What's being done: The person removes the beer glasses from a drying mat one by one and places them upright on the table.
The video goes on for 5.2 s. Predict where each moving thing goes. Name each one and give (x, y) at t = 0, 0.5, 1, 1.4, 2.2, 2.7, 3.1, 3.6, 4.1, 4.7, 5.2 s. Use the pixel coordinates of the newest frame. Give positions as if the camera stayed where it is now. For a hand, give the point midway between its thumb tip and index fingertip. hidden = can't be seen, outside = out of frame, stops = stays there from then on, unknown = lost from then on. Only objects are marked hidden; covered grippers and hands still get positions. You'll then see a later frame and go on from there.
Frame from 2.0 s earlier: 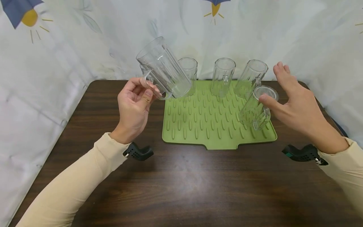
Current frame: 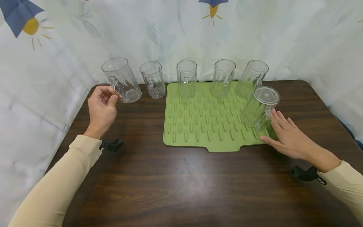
clear beer glass with handle: (123, 81) (127, 80) (133, 80) (134, 81) stops
left hand: (106, 93) (114, 91) (121, 91) (123, 93) (122, 90) (107, 77) (123, 74) (158, 81) (186, 93) (208, 104) (218, 109)
right hand: (262, 126) (256, 129) (256, 130) unknown

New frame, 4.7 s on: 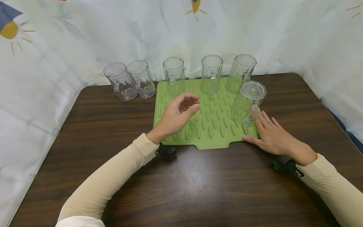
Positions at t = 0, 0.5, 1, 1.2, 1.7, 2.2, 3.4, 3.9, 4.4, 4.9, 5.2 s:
clear beer glass with handle: (248, 103) (248, 103) (248, 103) (248, 103) (248, 103) (248, 103) (248, 103) (248, 103) (248, 103) (244, 105) (239, 105)
left hand: (193, 102) (205, 107) (212, 110) (217, 112) (232, 116) (241, 118) (250, 120) (251, 121) (243, 121) (234, 123) (227, 123)

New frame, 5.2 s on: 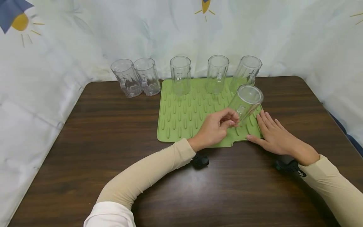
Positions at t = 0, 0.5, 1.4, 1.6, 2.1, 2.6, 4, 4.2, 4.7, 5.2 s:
clear beer glass with handle: (244, 105) (233, 105) (218, 100) (214, 100) (206, 101) (197, 103) (188, 105) stops
left hand: (232, 122) (220, 122) (200, 116) (196, 118) (190, 121) (185, 123) stops

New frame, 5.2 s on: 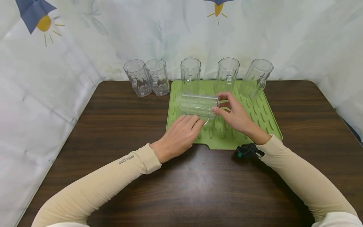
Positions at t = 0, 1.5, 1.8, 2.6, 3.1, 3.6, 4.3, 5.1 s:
clear beer glass with handle: (198, 106) (208, 94) (208, 92) (208, 90) (209, 90) (208, 91) (206, 92) (205, 90)
left hand: (192, 125) (174, 99) (176, 98) (190, 105) (195, 108) (193, 105) (190, 106) (188, 104)
right hand: (209, 102) (222, 92) (223, 91) (224, 89) (225, 88) (224, 89) (221, 91) (225, 86)

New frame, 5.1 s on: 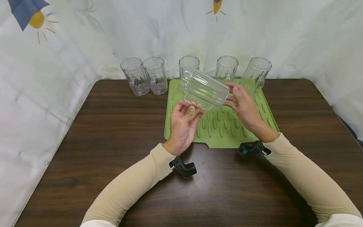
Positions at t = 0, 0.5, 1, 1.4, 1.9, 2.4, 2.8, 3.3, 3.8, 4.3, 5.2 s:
clear beer glass with handle: (204, 89) (201, 87) (196, 88) (189, 87) (177, 87) (167, 87) (156, 91) (144, 92) (133, 95) (122, 96) (109, 89)
left hand: (187, 103) (184, 103) (178, 102) (171, 102) (159, 102) (148, 102) (140, 103) (129, 106) (118, 108) (107, 109) (96, 103)
right hand: (224, 85) (230, 87) (236, 93) (241, 98) (244, 106) (249, 113) (252, 116) unknown

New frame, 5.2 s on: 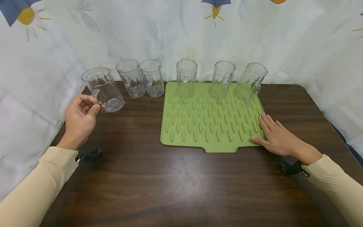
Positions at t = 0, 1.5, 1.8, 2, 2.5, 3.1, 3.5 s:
clear beer glass with handle: (104, 90) (110, 80) stops
left hand: (89, 104) (99, 91) (101, 91) (102, 91) (103, 91) (101, 90) (90, 85)

